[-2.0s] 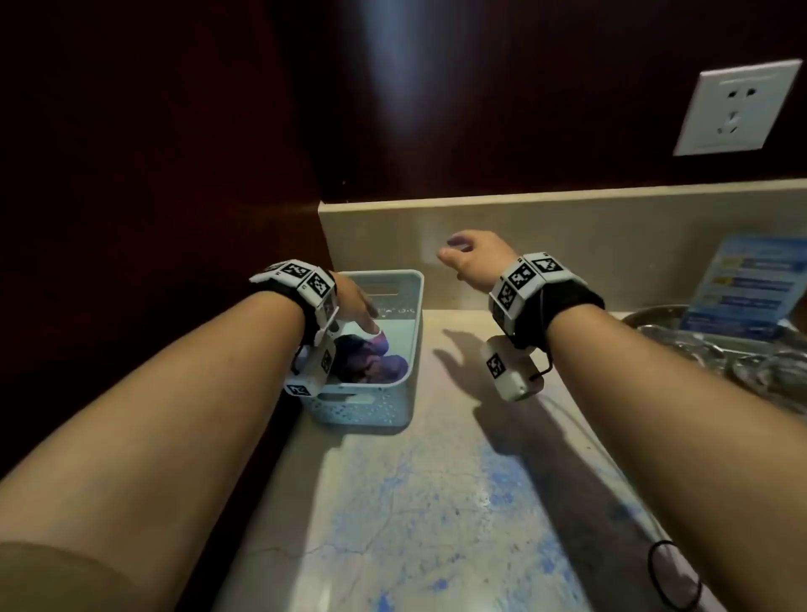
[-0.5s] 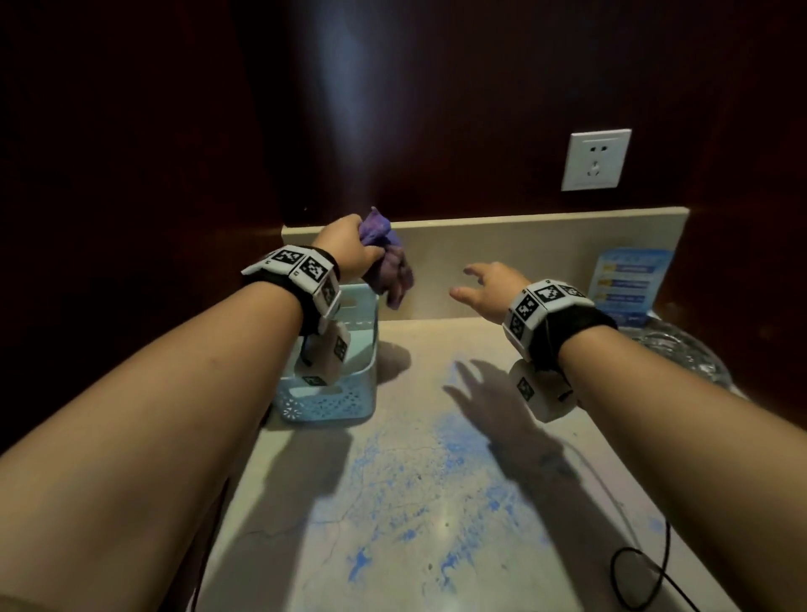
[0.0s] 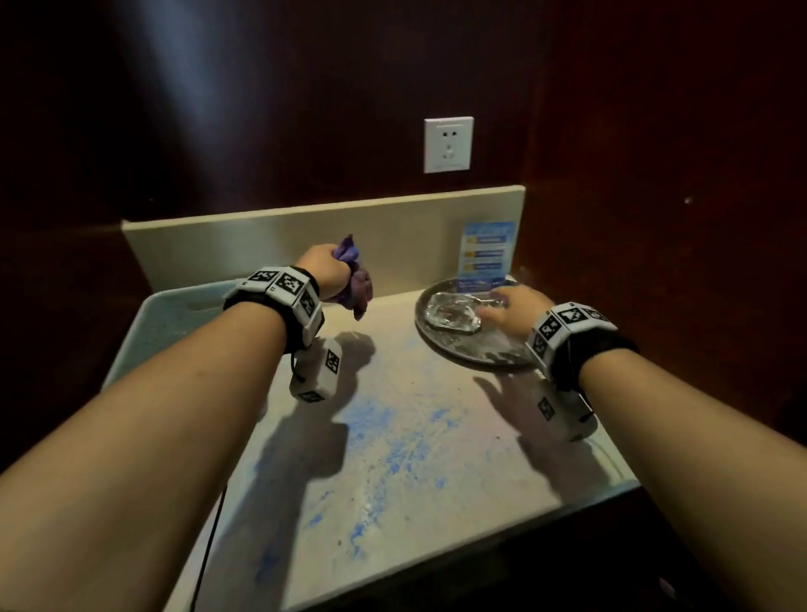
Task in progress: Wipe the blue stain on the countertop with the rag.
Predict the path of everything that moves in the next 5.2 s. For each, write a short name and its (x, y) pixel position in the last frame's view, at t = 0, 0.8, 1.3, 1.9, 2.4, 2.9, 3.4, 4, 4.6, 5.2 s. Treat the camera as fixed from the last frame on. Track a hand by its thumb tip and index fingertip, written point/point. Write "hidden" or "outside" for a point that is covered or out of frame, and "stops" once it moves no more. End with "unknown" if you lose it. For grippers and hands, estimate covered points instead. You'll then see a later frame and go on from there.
purple rag: (354, 278) (340, 318) (337, 334) (380, 322) (376, 346) (383, 354) (340, 356) (354, 383) (349, 383) (349, 377)
left hand: (337, 277)/(353, 269) (336, 314)/(339, 306) (340, 335)/(340, 328) (381, 332)/(382, 322) (369, 352)/(370, 348) (375, 362)/(380, 351) (337, 358)/(333, 361) (357, 394)/(358, 378) (352, 385)/(338, 369) (358, 384)/(345, 372)
right hand: (472, 308)/(487, 296) (495, 387)/(509, 383) (409, 394)/(420, 369) (408, 397)/(418, 368) (407, 399)/(418, 368) (408, 401)/(417, 368) (409, 411)/(419, 374) (413, 416)/(419, 377) stops

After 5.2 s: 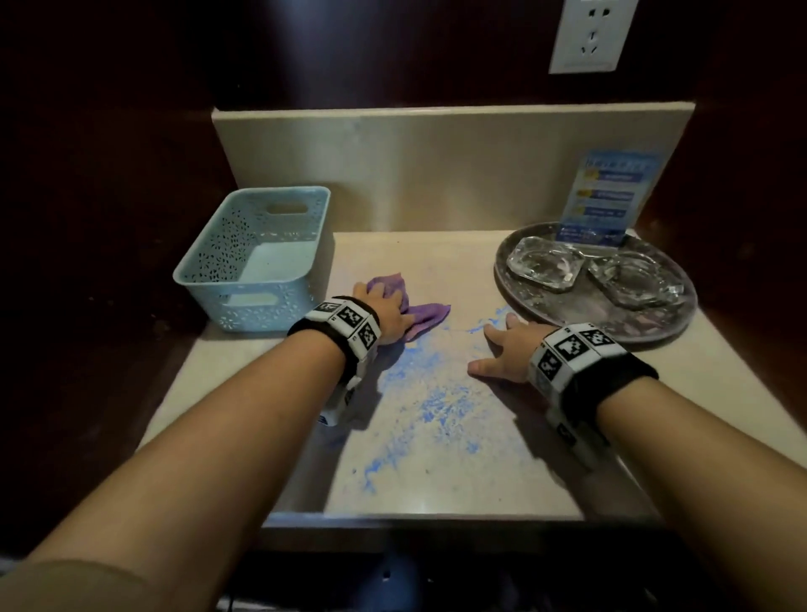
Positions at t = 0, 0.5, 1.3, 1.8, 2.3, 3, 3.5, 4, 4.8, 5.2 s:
purple rag: (406, 308) (391, 303) (426, 342) (411, 286) (393, 306) (346, 328) (352, 330) (289, 354) (250, 377) (374, 382)
left hand: (413, 317)/(404, 302) (385, 318)/(381, 320) (411, 354)/(421, 324) (423, 312)/(420, 293) (386, 307)/(389, 298) (331, 353)/(341, 342) (336, 352)/(348, 333) (276, 364)/(285, 346) (260, 403)/(258, 386) (376, 422)/(379, 401)
right hand: (466, 364)/(487, 322) (461, 369)/(490, 324) (465, 380)/(491, 321) (462, 384)/(485, 320) (461, 386)/(484, 321) (498, 393)/(525, 354) (498, 395)/(523, 353) (497, 396)/(524, 355) stops

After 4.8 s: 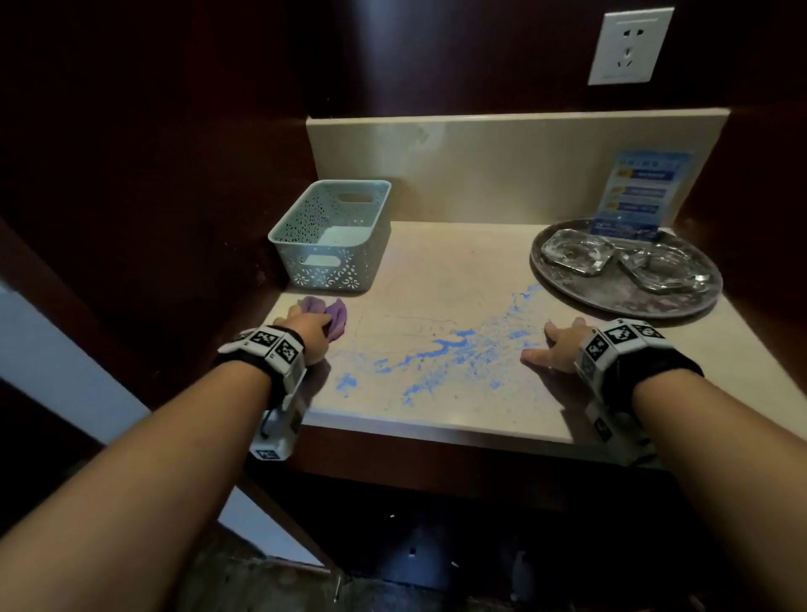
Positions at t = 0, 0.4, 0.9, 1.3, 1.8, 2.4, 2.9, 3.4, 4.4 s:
purple rag: (325, 315) (420, 328) (314, 326) (369, 329) (368, 321) (439, 335) (352, 327) (440, 322) (514, 274)
left hand: (332, 334)/(329, 326) (420, 357)/(424, 346) (311, 350)/(324, 333) (377, 365)/(384, 352) (364, 344)/(373, 333) (446, 368)/(448, 348) (353, 355)/(360, 337) (433, 337)/(447, 331) (506, 277)/(513, 265)

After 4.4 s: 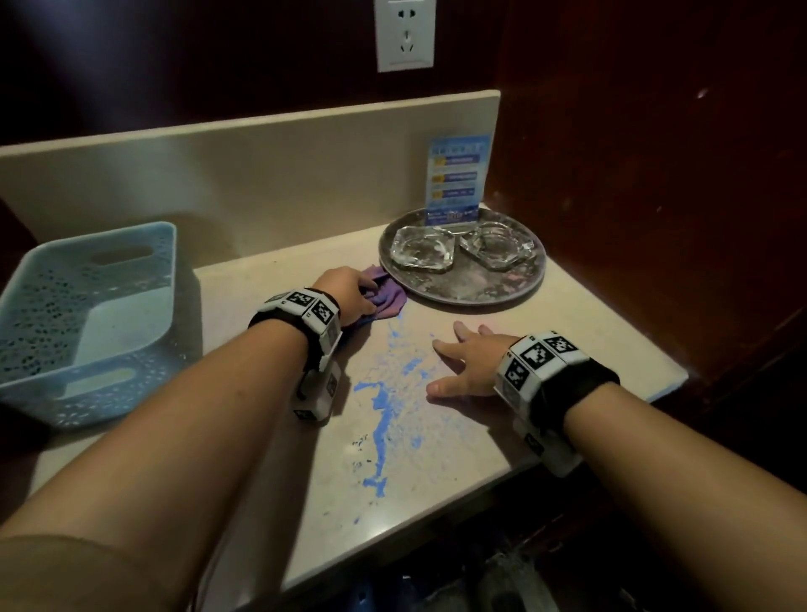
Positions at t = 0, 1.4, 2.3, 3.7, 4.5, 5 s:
purple rag: (381, 297) (405, 345) (368, 368) (392, 400) (414, 420) (364, 375)
left hand: (375, 304)/(375, 286) (386, 350)/(413, 335) (348, 372)/(363, 358) (369, 421)/(368, 377) (387, 441)/(408, 409) (350, 370)/(358, 358)
right hand: (423, 390)/(432, 340) (423, 394)/(436, 334) (427, 417)/(430, 337) (481, 389)/(482, 337) (475, 421)/(477, 350) (472, 405)/(482, 343)

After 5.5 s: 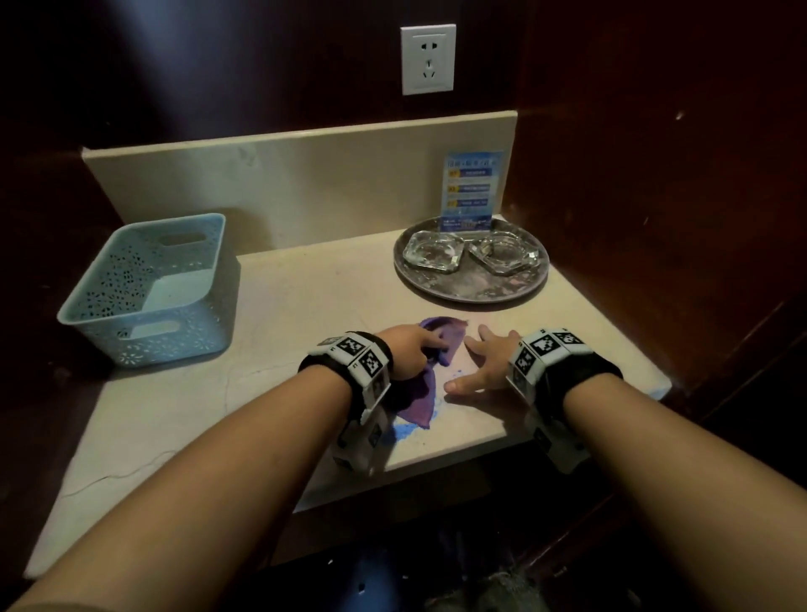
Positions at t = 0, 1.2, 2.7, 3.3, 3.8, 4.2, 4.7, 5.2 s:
purple rag: (425, 370) (355, 328) (361, 361) (308, 372) (330, 387) (312, 393) (377, 403) (329, 394)
left hand: (421, 356)/(445, 343) (350, 340)/(352, 331) (368, 368)/(364, 370) (300, 388)/(305, 387) (323, 420)/(327, 394) (310, 421)/(313, 396) (385, 425)/(401, 424) (357, 402)/(352, 379)
right hand: (446, 385)/(467, 334) (450, 399)/(470, 338) (446, 399)/(469, 338) (446, 399)/(469, 336) (446, 399)/(466, 335) (447, 412)/(461, 345) (447, 411)/(465, 351) (452, 413)/(469, 358)

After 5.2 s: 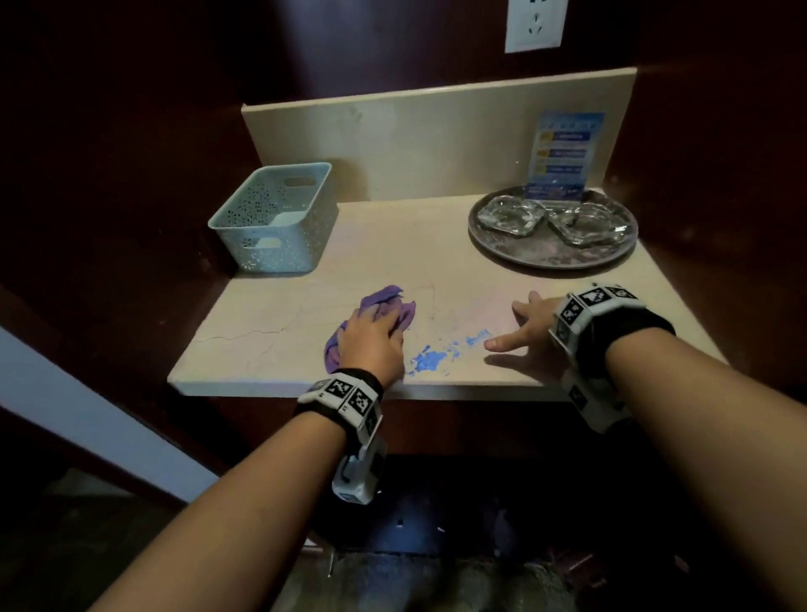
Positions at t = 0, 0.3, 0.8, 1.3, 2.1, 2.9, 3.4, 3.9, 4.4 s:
purple rag: (380, 318) (386, 313) (393, 304) (445, 310) (506, 336) (482, 314) (568, 356) (568, 309) (577, 316)
left hand: (401, 329)/(402, 312) (411, 324)/(409, 308) (403, 327)/(394, 300) (454, 333)/(447, 308) (509, 361)/(506, 340) (488, 329)/(476, 322) (550, 359)/(557, 349) (576, 339)/(572, 310) (572, 324)/(582, 314)
right hand: (479, 355)/(518, 319) (479, 348)/(519, 315) (470, 341)/(513, 299) (482, 340)/(512, 308) (483, 304)/(531, 294) (603, 318)/(605, 302) (610, 322)/(645, 320) (607, 314)/(636, 320) (634, 322)/(662, 325)

